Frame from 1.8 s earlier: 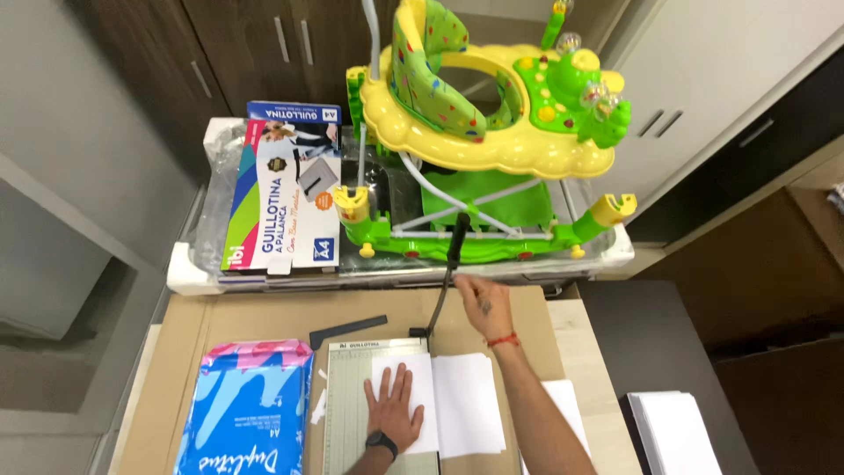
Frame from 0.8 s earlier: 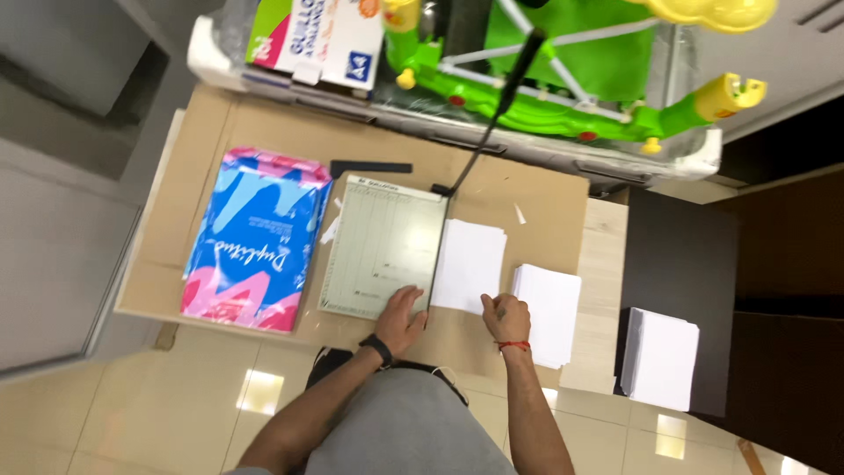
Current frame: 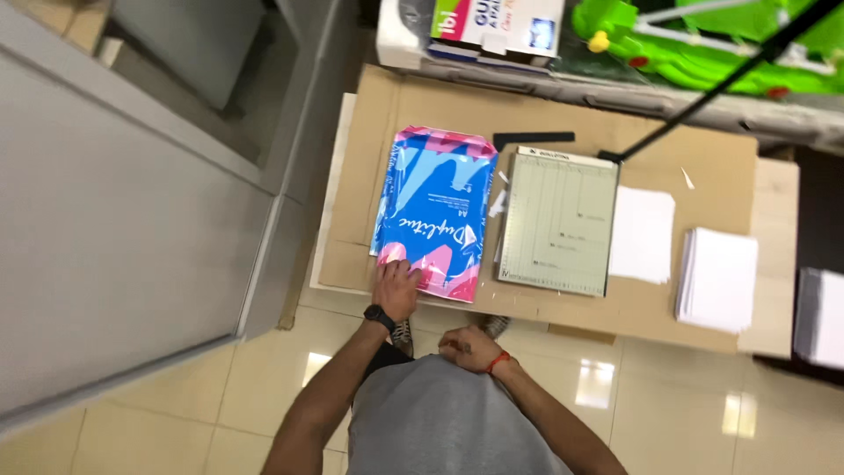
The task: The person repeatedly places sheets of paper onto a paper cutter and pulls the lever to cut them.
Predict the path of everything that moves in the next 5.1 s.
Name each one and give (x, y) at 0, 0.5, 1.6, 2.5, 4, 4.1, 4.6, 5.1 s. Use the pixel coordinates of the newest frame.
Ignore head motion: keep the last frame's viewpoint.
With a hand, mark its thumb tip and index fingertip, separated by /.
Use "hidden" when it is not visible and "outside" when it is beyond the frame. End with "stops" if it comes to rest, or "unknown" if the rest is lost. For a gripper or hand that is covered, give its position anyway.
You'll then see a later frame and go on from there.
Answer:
stack of white A4 paper: hidden hidden hidden hidden (416, 289) (419, 309) (491, 369) (433, 202)
left hand: (417, 282)/(418, 274) (414, 284)/(410, 278) (418, 168)/(431, 142) (418, 170)/(432, 142) (422, 168)/(435, 143) (422, 168)/(436, 142) (400, 177)/(406, 138) (363, 214)/(365, 179)
right hand: (440, 351)/(439, 349) (417, 302)/(415, 287) (419, 265)/(433, 270) (420, 263)/(437, 269) (413, 292)/(424, 293) (418, 322)/(425, 321) (476, 408)/(471, 408) (425, 236)/(433, 244)

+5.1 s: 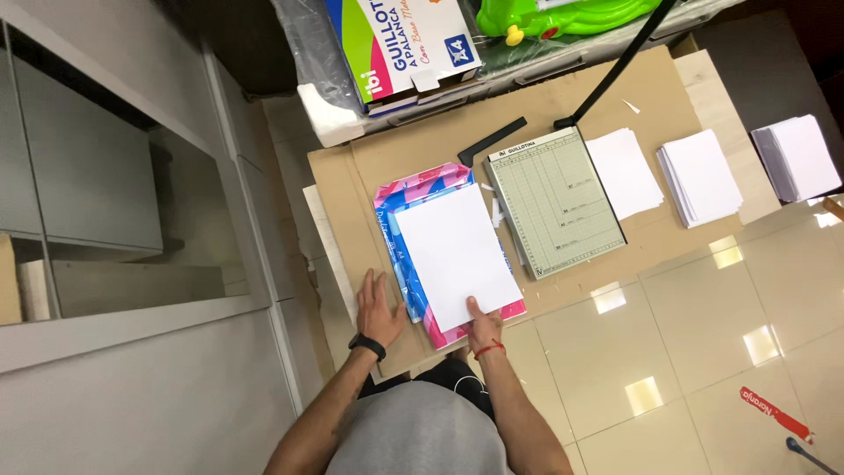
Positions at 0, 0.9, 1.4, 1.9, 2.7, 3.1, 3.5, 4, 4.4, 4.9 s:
left hand: (404, 304)/(385, 270) (435, 331)/(424, 303) (571, 336)/(564, 327) (606, 344)/(584, 329) (578, 352)/(562, 344) (566, 345)/(554, 340) stops
right hand: (469, 291)/(476, 291) (480, 334)/(481, 335) (598, 308)/(618, 328) (562, 299)/(551, 293) (496, 300)/(484, 282) (498, 286)/(473, 277) (492, 307)/(469, 280) (490, 299)/(471, 278) (493, 290)/(470, 277) (488, 296)/(470, 274)

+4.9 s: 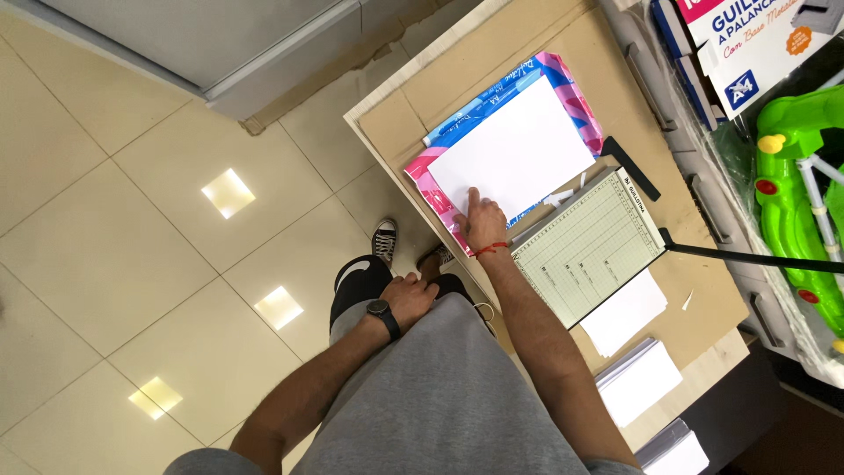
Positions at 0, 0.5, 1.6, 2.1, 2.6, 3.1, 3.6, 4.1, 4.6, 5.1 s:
thin bunch of white sheets: hidden hidden (591, 296) (612, 306) (621, 305) (624, 303) (618, 307) (617, 301) (616, 297) (608, 295)
left hand: (432, 304)/(432, 294) (430, 302)/(433, 289) (554, 240)/(565, 201) (590, 265)/(602, 260) (605, 276)/(604, 266) (601, 264)/(604, 259) (602, 262)/(630, 237) (604, 281)/(626, 256) stops
right hand: (455, 217)/(472, 190) (459, 215)/(473, 192) (629, 352)/(638, 349) (630, 343)/(641, 339) (629, 342)/(642, 332) (633, 346)/(644, 341) (644, 334)/(642, 334) (645, 322)/(645, 321) (644, 320)/(644, 320) (628, 320)/(627, 321)

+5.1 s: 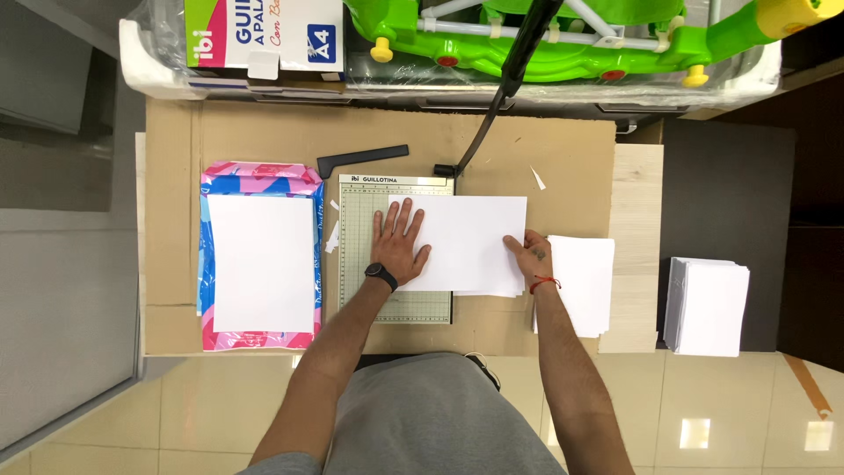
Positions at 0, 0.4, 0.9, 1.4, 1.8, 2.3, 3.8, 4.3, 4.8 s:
black paper cutter lever: (502, 92) (502, 92) (502, 92) (502, 92) (484, 89) (451, 240) (449, 248) (447, 269) (470, 203)
thin bunch of white sheets: (456, 244) (453, 240) (451, 235) (450, 236) (449, 236) (447, 232) (441, 234) (449, 230) (446, 242)
right hand: (504, 238)/(509, 236) (505, 245)/(512, 239) (511, 255)/(525, 245) (518, 195)/(528, 184) (480, 19)/outside (457, 311)/(465, 315) (447, 318)/(440, 338) (433, 356)/(445, 324) (481, 225)/(499, 206)

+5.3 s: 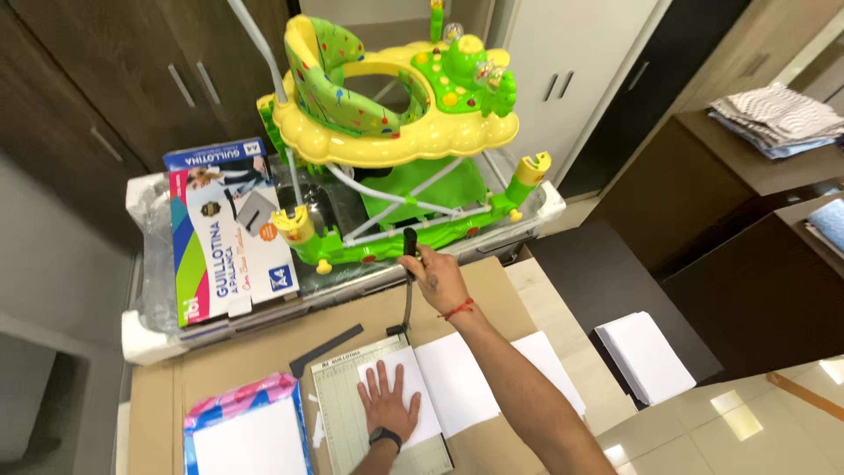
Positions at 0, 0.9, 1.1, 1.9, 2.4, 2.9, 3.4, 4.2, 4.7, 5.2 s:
thin bunch of white sheets: (419, 391) (441, 375) (446, 365) stops
left hand: (421, 387)/(401, 354) (440, 377)/(417, 352) (445, 403)/(420, 379) outside outside outside outside outside outside outside
right hand: (401, 257)/(405, 257) (478, 389)/(478, 394) (482, 391)/(495, 394) outside outside outside outside outside outside outside

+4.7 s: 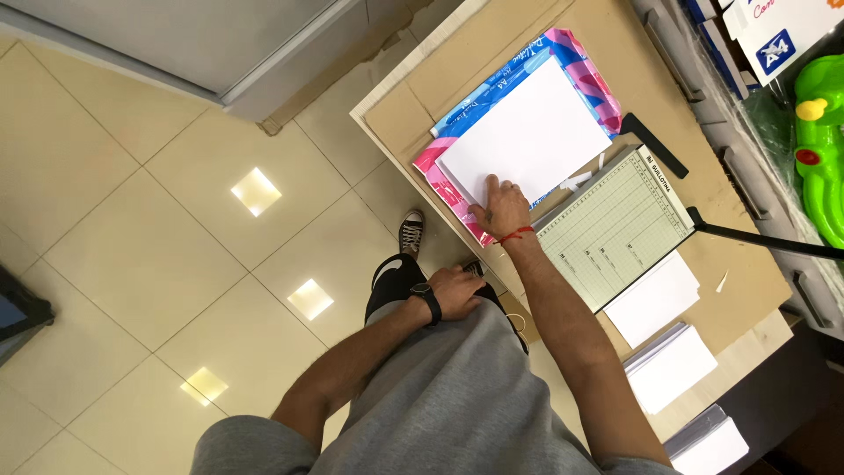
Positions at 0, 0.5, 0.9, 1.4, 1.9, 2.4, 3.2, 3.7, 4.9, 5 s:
thin bunch of white sheets: hidden hidden hidden (599, 198) (615, 290) (635, 292) (641, 298) (629, 281) (618, 275) (618, 276)
left hand: (481, 302)/(483, 287) (480, 301)/(485, 284) (484, 302)/(485, 286) (502, 247)/(506, 202) (577, 238)/(579, 226) (601, 251)/(609, 246) (623, 261)/(623, 255) (629, 264)/(654, 243) (624, 264)/(644, 238) (623, 264)/(642, 238)
right hand: (471, 209)/(490, 184) (478, 206)/(490, 189) (476, 204)/(486, 193) (636, 263)/(634, 258) (630, 334)/(643, 328) (659, 333)/(669, 325) (660, 331)/(666, 327) (640, 304)/(640, 307) (631, 298)/(627, 301) (631, 298)/(627, 301)

